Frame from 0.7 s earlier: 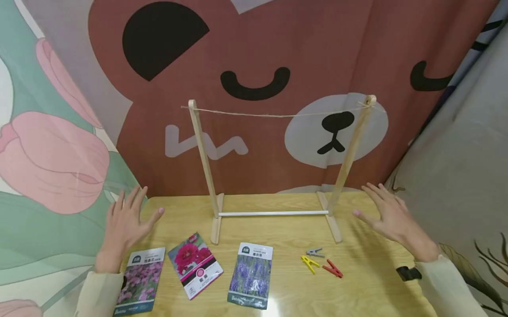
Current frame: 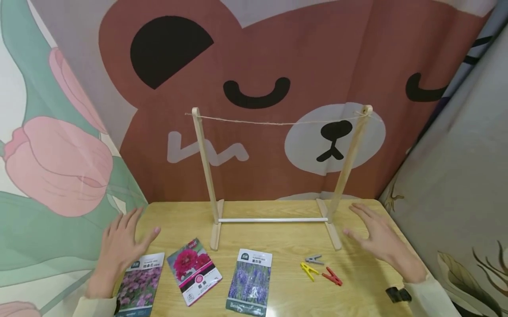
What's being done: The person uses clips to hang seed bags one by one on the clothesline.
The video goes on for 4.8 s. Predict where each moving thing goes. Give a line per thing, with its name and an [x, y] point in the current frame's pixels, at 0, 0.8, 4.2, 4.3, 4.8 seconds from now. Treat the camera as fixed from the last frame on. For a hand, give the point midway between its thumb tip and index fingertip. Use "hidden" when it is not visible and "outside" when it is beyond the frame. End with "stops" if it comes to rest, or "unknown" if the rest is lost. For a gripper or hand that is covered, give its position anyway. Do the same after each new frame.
seed bag with small pink flowers: [141, 287] [141, 287] [143, 276] stops
gray clip: [314, 260] [314, 260] [306, 244] [308, 244] [302, 240]
left hand: [151, 219] [147, 239] [130, 267] [130, 264] [129, 257]
right hand: [349, 219] [330, 236] [311, 244] [309, 241] [305, 235]

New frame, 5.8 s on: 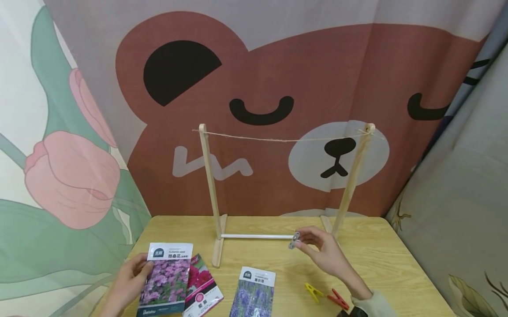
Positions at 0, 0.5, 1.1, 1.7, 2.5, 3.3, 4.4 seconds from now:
seed bag with small pink flowers: [166, 278] [179, 270] [190, 258] [198, 249] [203, 237] [215, 225] [222, 209]
gray clip: [294, 240] [290, 233] [287, 223] [283, 213] [277, 199] [268, 185] [259, 166]
left hand: [154, 261] [167, 255] [177, 244] [184, 237] [189, 225] [201, 212] [210, 197]
right hand: [298, 239] [294, 230] [291, 222] [287, 213] [281, 198] [272, 183] [262, 162]

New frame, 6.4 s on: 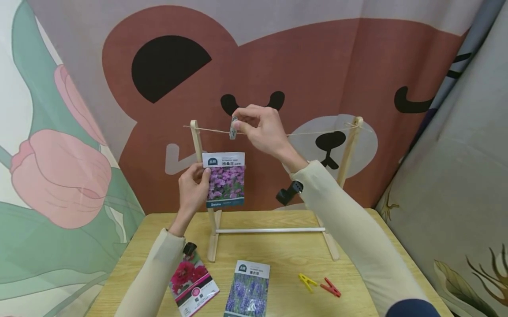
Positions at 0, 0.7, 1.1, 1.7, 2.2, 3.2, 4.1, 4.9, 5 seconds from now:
seed bag with small pink flowers: [225, 180] [225, 174] [226, 170] [228, 165] [227, 163] [228, 165] stops
gray clip: [233, 129] [231, 124] [231, 125] [231, 129] [228, 131] [227, 135] stops
left hand: [211, 168] [211, 161] [212, 156] [214, 151] [214, 150] [214, 152] [205, 159] [192, 177] [189, 181]
right hand: [233, 121] [229, 116] [229, 117] [229, 121] [226, 125] [225, 129] [231, 131] [257, 164] [260, 170]

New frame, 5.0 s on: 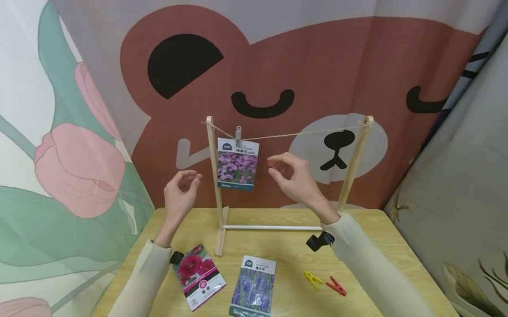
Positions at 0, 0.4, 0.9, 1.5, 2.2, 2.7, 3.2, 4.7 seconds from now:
left hand: [199, 176] [196, 186] [196, 199] [195, 213] [201, 222] [202, 225] [204, 229] [193, 265]
right hand: [269, 167] [279, 181] [292, 198] [302, 219] [307, 239] [304, 247] [304, 255] [318, 286]

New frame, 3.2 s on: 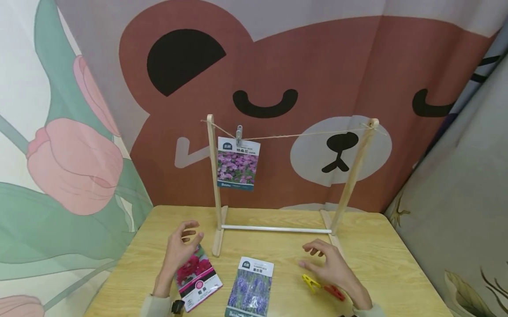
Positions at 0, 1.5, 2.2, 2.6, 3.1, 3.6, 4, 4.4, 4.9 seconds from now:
seed bag with large red flowers: [196, 277] [196, 276] [196, 275] [197, 273] [198, 263] [200, 255] [204, 249] [213, 248] [225, 251]
yellow clip: [310, 283] [311, 283] [310, 283] [309, 279] [309, 273] [309, 261] [309, 256] stops
left hand: [202, 229] [190, 265] [185, 267] [183, 257] [185, 242] [190, 234] [193, 229] [200, 228] [213, 230]
right hand: [303, 258] [316, 291] [317, 290] [316, 285] [317, 276] [315, 264] [313, 256] [312, 255] [317, 255]

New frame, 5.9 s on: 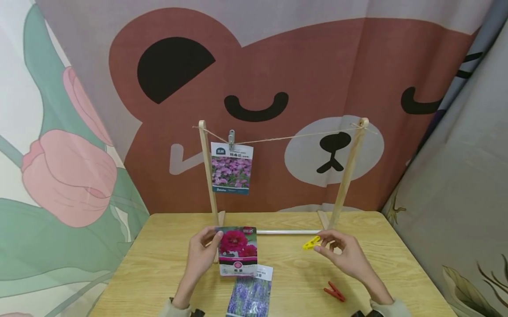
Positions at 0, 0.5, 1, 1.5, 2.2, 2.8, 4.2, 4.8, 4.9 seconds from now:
seed bag with large red flowers: [237, 251] [243, 247] [247, 241] [251, 236] [253, 227] [257, 219] [268, 201] [272, 195] [273, 194]
yellow clip: [312, 243] [310, 236] [309, 230] [310, 222] [307, 206] [305, 196] [305, 166] [303, 155] [302, 153]
left hand: [224, 233] [230, 228] [234, 222] [236, 217] [240, 208] [244, 200] [255, 181] [259, 176] [259, 175]
right hand: [318, 243] [317, 236] [316, 230] [317, 222] [314, 206] [311, 197] [311, 167] [308, 154] [308, 152]

